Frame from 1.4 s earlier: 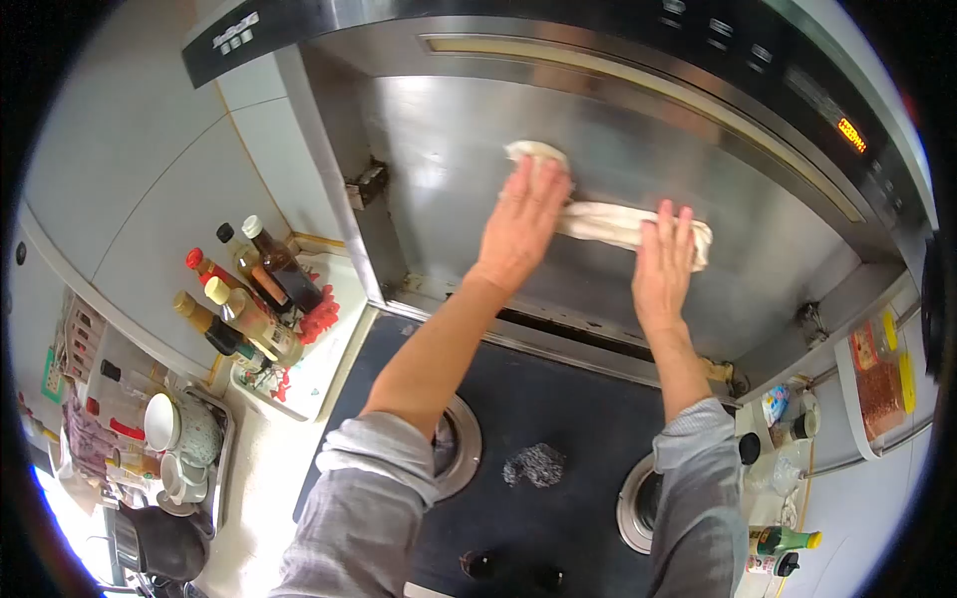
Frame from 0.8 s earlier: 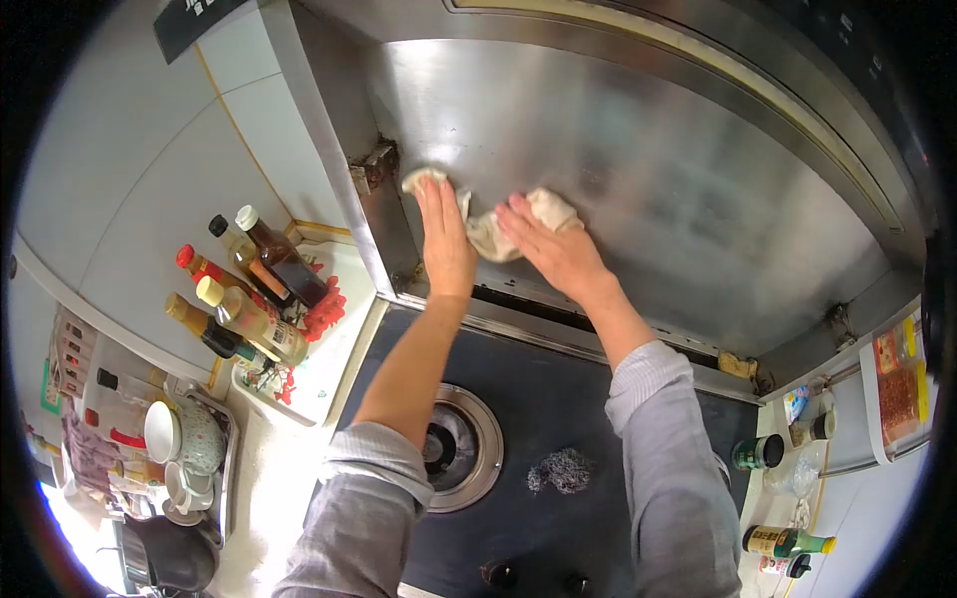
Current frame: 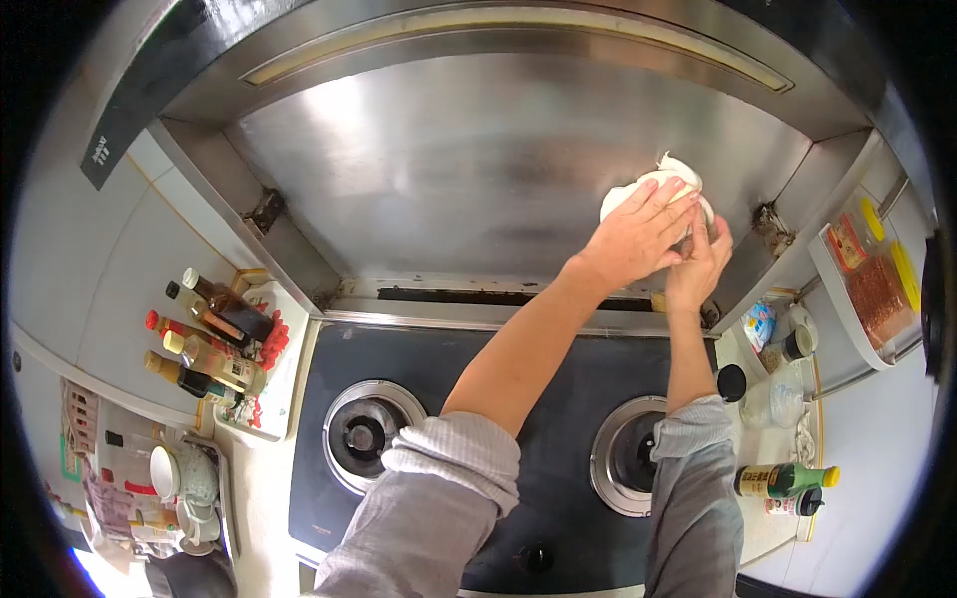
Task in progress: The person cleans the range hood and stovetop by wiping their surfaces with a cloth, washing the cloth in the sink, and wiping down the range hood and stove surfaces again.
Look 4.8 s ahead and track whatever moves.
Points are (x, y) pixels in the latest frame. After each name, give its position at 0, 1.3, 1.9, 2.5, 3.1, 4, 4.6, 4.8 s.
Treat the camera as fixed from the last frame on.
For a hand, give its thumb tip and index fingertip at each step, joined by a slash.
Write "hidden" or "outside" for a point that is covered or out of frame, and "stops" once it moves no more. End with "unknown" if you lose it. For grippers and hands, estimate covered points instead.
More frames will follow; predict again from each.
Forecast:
off-white cleaning cloth: (658, 191) (697, 141) (538, 258) (356, 283) (448, 291) (410, 288) (403, 284) (399, 287)
left hand: (675, 245)/(697, 209) (707, 202)/(732, 177) (515, 290)/(526, 276) (338, 290)/(348, 277) (431, 290)/(441, 281) (378, 324)/(364, 303) (356, 319)/(359, 310) (356, 321)/(361, 308)
right hand: (686, 238)/(695, 204) (699, 216)/(719, 195) (552, 265)/(568, 269) (373, 284)/(369, 283) (462, 288)/(464, 288) (420, 254)/(421, 250) (346, 290)/(350, 289) (347, 288)/(350, 288)

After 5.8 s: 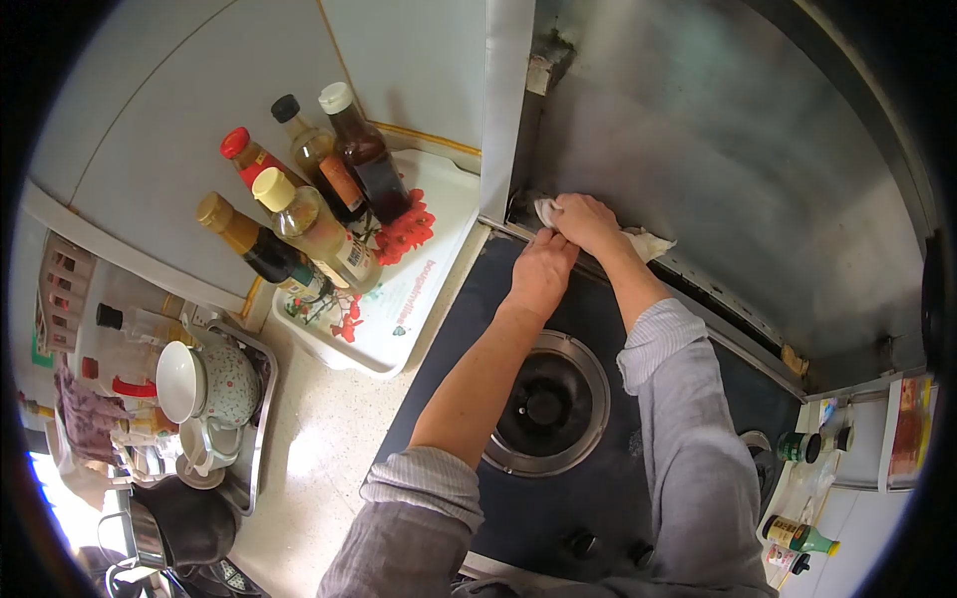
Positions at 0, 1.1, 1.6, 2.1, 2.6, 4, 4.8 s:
off-white cleaning cloth: (628, 241) (612, 230) (630, 249) (689, 309) (770, 363) (678, 305) (696, 312)
left hand: (563, 256)/(574, 244) (563, 255)/(568, 245) (566, 253)/(570, 247) (575, 251)/(572, 246) (572, 251)/(569, 243) (571, 250)/(566, 246) (522, 228)/(534, 225)
right hand: (555, 210)/(557, 211) (537, 194)/(539, 195) (630, 222)/(628, 219) (622, 287)/(627, 264) (734, 361)/(738, 331) (601, 271)/(602, 246) (626, 285)/(623, 262)

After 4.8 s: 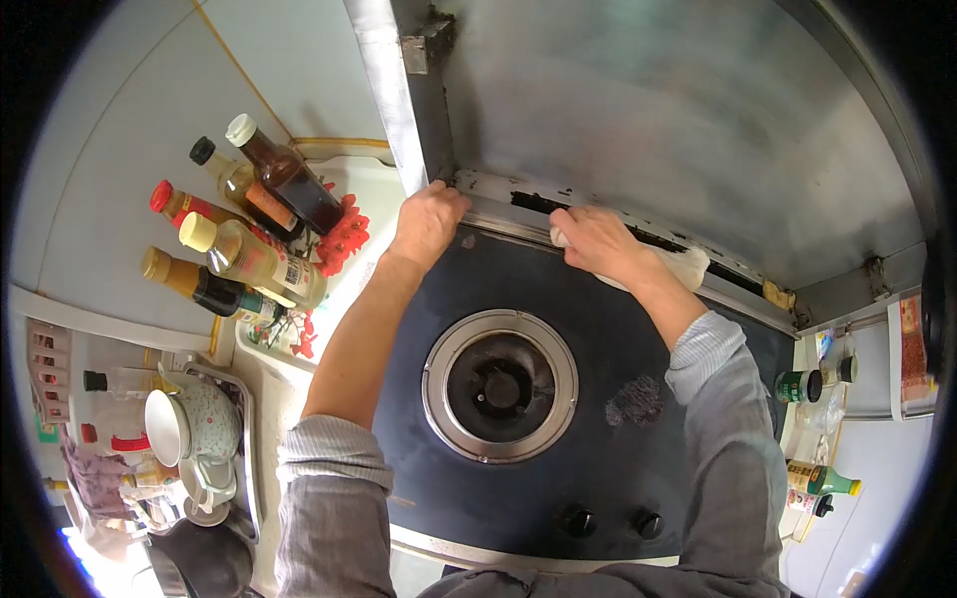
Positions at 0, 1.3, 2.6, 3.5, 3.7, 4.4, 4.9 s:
off-white cleaning cloth: (655, 263) (573, 225) (459, 251) (471, 249) (467, 246) (494, 276) (394, 239)
left hand: (452, 211)/(463, 206) (503, 199)/(515, 182) (435, 223)/(420, 225) (446, 217)/(430, 224) (429, 213)/(421, 221) (489, 237)/(472, 233) (432, 135)/(414, 120)
right hand: (574, 248)/(564, 225) (586, 235)/(596, 184) (596, 252)/(592, 236) (602, 260)/(590, 239) stops

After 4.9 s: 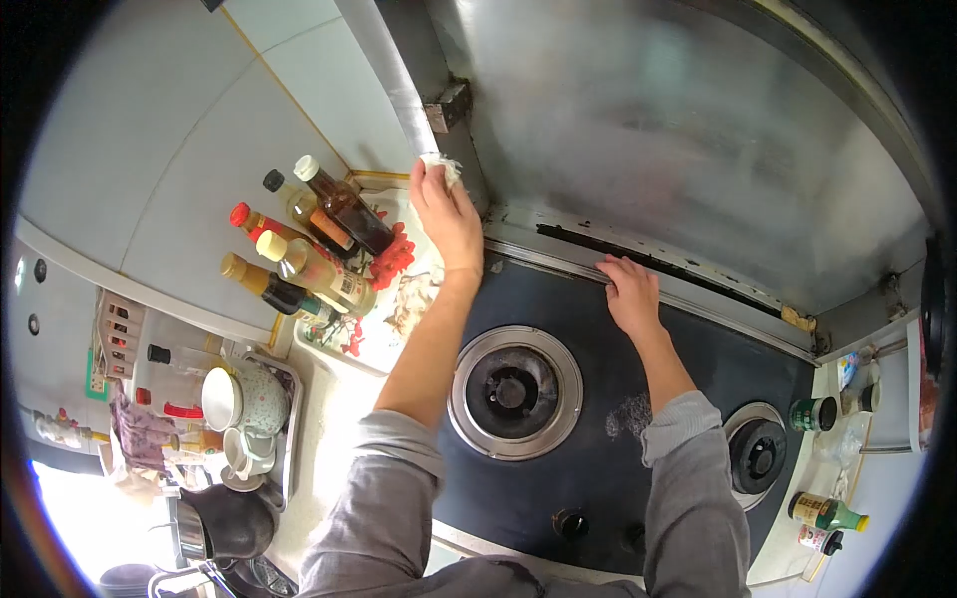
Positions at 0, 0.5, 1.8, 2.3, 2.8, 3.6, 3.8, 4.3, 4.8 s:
off-white cleaning cloth: (425, 262) (447, 261) (441, 251) (421, 90) (424, 143) (396, 191) (406, 164) (422, 13) outside
left hand: (454, 180)/(440, 169) (430, 198)/(423, 185) (468, 229)/(429, 212) outside (382, 35)/(341, 5) (355, 77)/(352, 54) (348, 86)/(317, 62) unknown
right hand: (613, 286)/(602, 265) (614, 291)/(602, 265) (613, 291)/(603, 266) (611, 290)/(602, 266) (611, 292)/(601, 265) (611, 290)/(602, 265) (609, 295)/(601, 263) (740, 238)/(746, 182) unknown

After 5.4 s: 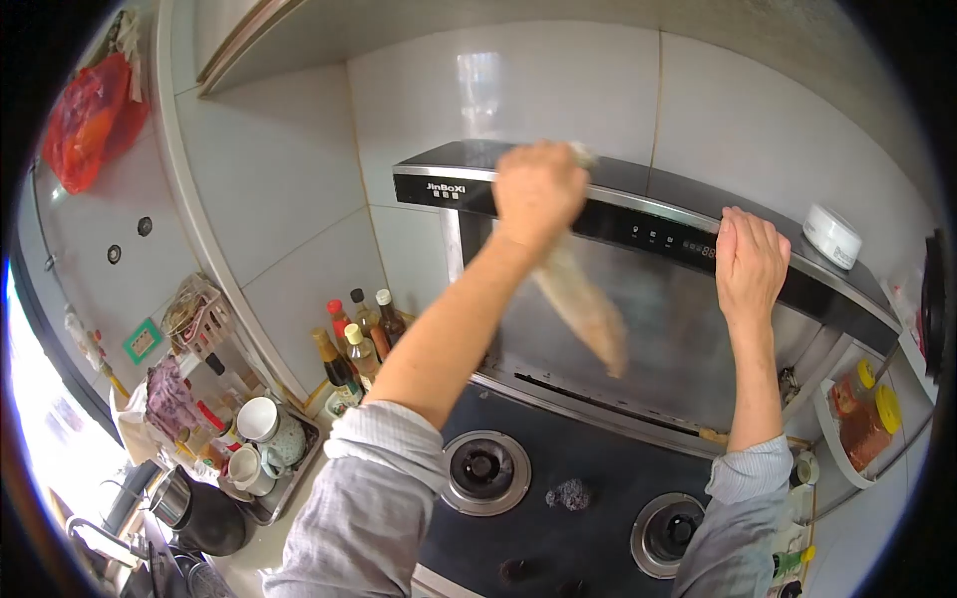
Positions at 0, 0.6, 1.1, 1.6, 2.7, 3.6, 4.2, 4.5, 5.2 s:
off-white cleaning cloth: (571, 277) (595, 294) (646, 126) (572, 132) (491, 140) (404, 285) (425, 109) (434, 216) (399, 164)
left hand: (574, 168)/(563, 170) (619, 183)/(615, 191) (451, 145)/(448, 153) (420, 160)/(423, 162) (413, 158)/(419, 163) (381, 265)/(399, 261) (441, 132)/(443, 114) (453, 241)/(449, 223) (416, 184)/(405, 165)
right hand: (728, 222)/(729, 212) (659, 314)/(592, 281) (648, 73)/(680, 54) (498, 107)/(537, 74) (506, 151)/(501, 138) (426, 219)/(417, 175) (486, 209)/(461, 161) (488, 206)/(462, 164) (494, 205)/(465, 165)

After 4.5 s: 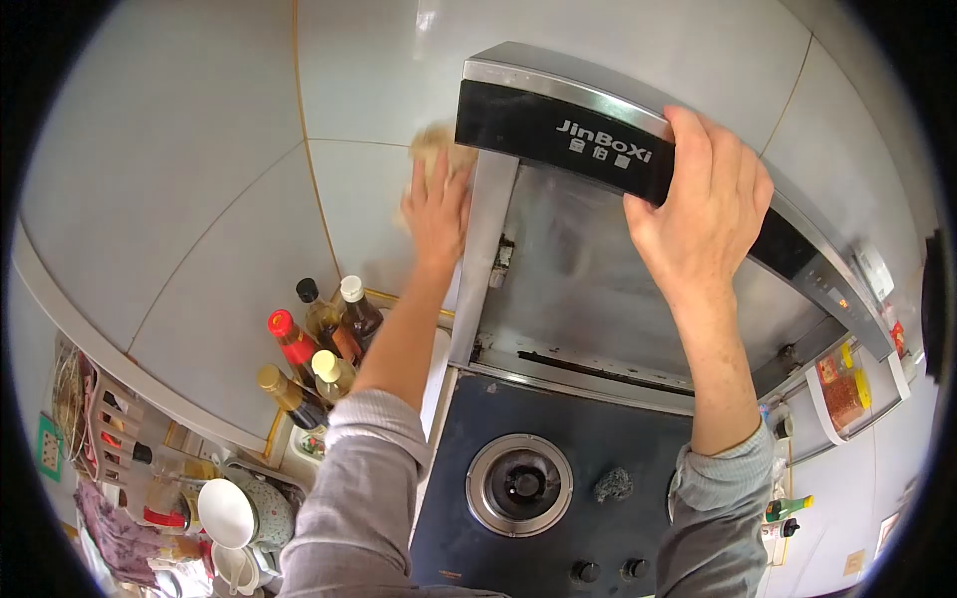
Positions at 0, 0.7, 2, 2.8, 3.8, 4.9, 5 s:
off-white cleaning cloth: (434, 157) (392, 68) (655, 332) (652, 292) (754, 321) (766, 329) (795, 322)
left hand: (464, 196)/(463, 169) (419, 105)/(403, 71) (502, 260)/(456, 233) (501, 256)/(474, 246) (499, 253)/(470, 233) (502, 255)/(475, 237) (501, 254)/(479, 237)
right hand: (651, 187)/(668, 112) (654, 184)/(667, 114) (680, 323)/(698, 313) (648, 296)/(650, 279) (739, 317)/(756, 323) (756, 317)/(755, 314) (782, 315)/(782, 309)

